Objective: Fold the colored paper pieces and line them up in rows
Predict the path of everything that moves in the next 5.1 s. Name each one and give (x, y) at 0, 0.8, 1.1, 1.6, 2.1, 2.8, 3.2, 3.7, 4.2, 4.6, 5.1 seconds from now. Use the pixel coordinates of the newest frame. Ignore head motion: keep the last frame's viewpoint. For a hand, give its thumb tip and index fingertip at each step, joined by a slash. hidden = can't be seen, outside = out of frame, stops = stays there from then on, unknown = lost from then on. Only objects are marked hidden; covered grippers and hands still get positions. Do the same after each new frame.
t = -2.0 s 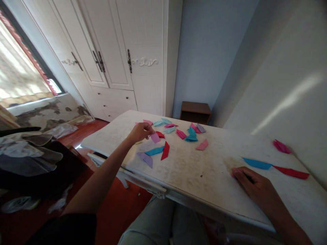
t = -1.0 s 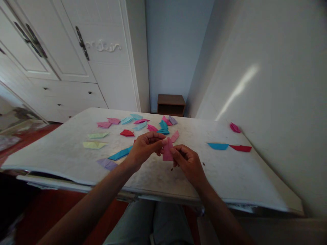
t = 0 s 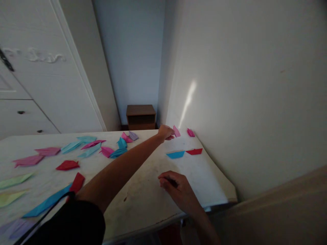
small pink folded paper: (176, 132) (184, 133) stops
small blue folded paper: (118, 153) (118, 153) (118, 153) (118, 153) (118, 153) (111, 160) (97, 169) (69, 189) (66, 184) (73, 185) (72, 191)
left hand: (176, 130)/(175, 132) (185, 133)/(180, 131) (181, 132)/(179, 131) (153, 177)/(156, 176) (97, 227)/(89, 233) (95, 216)/(85, 226) (79, 198)/(74, 206) (68, 193)/(76, 189) (70, 197)/(77, 181) (59, 196)/(74, 183) (64, 194)/(78, 193)
right hand: (161, 179)/(158, 181) (163, 180)/(159, 181) (164, 178)/(160, 181) (162, 180)/(161, 181) (126, 174)/(128, 169) (116, 161)/(114, 161) (98, 166)/(100, 163) (74, 186)/(82, 179) (61, 201)/(71, 186) (81, 184)/(86, 182) (78, 188)/(86, 185)

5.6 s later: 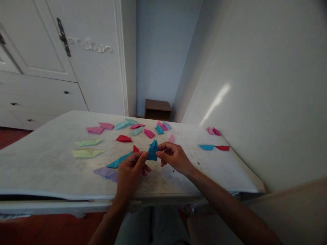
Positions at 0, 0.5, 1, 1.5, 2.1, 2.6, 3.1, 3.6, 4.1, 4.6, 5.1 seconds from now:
small blue folded paper: (153, 151) (197, 125) (202, 129) stops
small red folded paper: (124, 139) (124, 139) (124, 139) (124, 139) (124, 139) (124, 139) (125, 139) (131, 140) (161, 156) (183, 156) (188, 157)
left hand: (148, 153)/(148, 156) (153, 157)/(151, 157) (152, 157)/(151, 158) (153, 157)/(151, 158) (153, 158)/(152, 158) (129, 147)/(130, 145) (122, 142)/(125, 140) (128, 142)/(131, 145) (157, 157)/(155, 159) (193, 163)/(184, 165) (194, 163)/(182, 148)
right hand: (156, 152)/(156, 151) (198, 125)/(197, 126) (206, 127)/(206, 128) (206, 132)/(199, 131) (200, 140)/(197, 144) (188, 161)/(186, 165) (187, 160)/(185, 164) (187, 160)/(185, 164) (188, 164)/(182, 168) (190, 163)/(185, 169) (195, 162)/(190, 167)

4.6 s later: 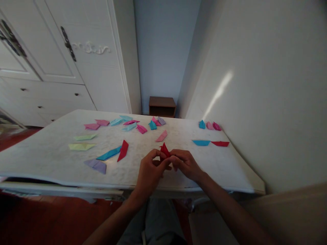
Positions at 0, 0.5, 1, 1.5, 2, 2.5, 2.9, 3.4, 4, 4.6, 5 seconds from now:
small red folded paper: (165, 151) (169, 152) (185, 146) (192, 120) (193, 121) stops
left hand: (173, 157)/(165, 160) (175, 157)/(166, 143) (186, 151)/(184, 152) (194, 118)/(191, 120) (194, 122)/(191, 123) (197, 124)/(197, 119) (199, 127)/(203, 125) (200, 130)/(202, 120) (197, 126)/(199, 117) (193, 130)/(196, 122) (173, 166)/(177, 162)
right hand: (170, 158)/(166, 163) (174, 157)/(170, 162) (188, 151)/(185, 158) (200, 152)/(193, 158) (201, 151)/(193, 158) (196, 153)/(191, 160) (197, 153)/(191, 160) (198, 153)/(192, 161) (199, 152)/(192, 161) (198, 152)/(193, 158) (195, 154)/(191, 158)

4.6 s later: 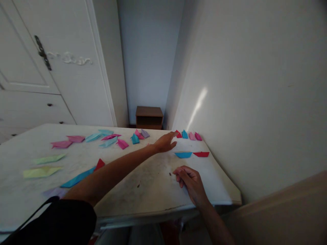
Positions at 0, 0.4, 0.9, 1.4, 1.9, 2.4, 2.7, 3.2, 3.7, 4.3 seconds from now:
pink paper boat: (144, 152) (144, 152) (144, 152) (143, 158) (123, 174) (117, 179) (143, 171) (207, 163) (204, 165) (200, 161)
left hand: (176, 142)/(178, 135) (151, 187)/(157, 181) (112, 194)/(120, 187) (111, 195)/(119, 189) (112, 188)/(116, 173) (105, 182)/(108, 184) (104, 183)/(107, 186) (109, 186)/(112, 184) (110, 188)/(113, 184) (112, 187)/(114, 184)
right hand: (178, 167)/(173, 174) (175, 170)/(172, 174) (142, 161)/(146, 149) (140, 160)/(143, 158) (130, 168)/(131, 173) (125, 178)/(128, 180) (151, 169)/(153, 174) (215, 163)/(215, 166) (204, 167)/(202, 161) (200, 163)/(202, 154)

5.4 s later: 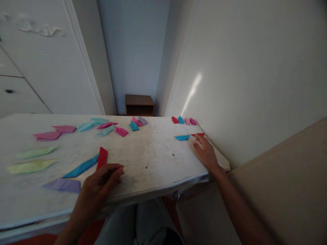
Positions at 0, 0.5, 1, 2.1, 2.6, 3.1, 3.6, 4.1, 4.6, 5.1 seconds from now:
lavender paper boat: (63, 185) (63, 185) (32, 197) (135, 146) (168, 139) (169, 140) (168, 139) (167, 138) (170, 140) (169, 139)
left hand: (123, 171)/(122, 170) (74, 178)/(67, 168) (50, 189)/(45, 180) (126, 146)/(128, 143) (163, 139)/(164, 136) (168, 143)/(167, 140) (164, 137)/(160, 144) (163, 136)/(160, 133) (167, 142)/(169, 142) (168, 141)/(169, 138)
right hand: (194, 141)/(194, 135) (166, 156)/(165, 158) (169, 158)/(167, 155) (168, 156)/(165, 156) stops

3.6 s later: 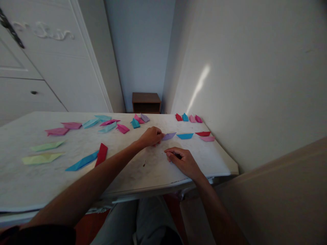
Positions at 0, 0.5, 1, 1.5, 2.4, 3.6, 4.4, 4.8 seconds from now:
lavender paper boat: (169, 137) (168, 136) (171, 139) (170, 138) hidden (175, 133) hidden hidden
left hand: (164, 135)/(161, 142) (164, 134)/(161, 131) (168, 140)/(170, 141) (169, 140)/(170, 137) (182, 142)/(187, 137) (178, 137)/(178, 132) (188, 141)/(189, 134) (190, 135)/(190, 129)

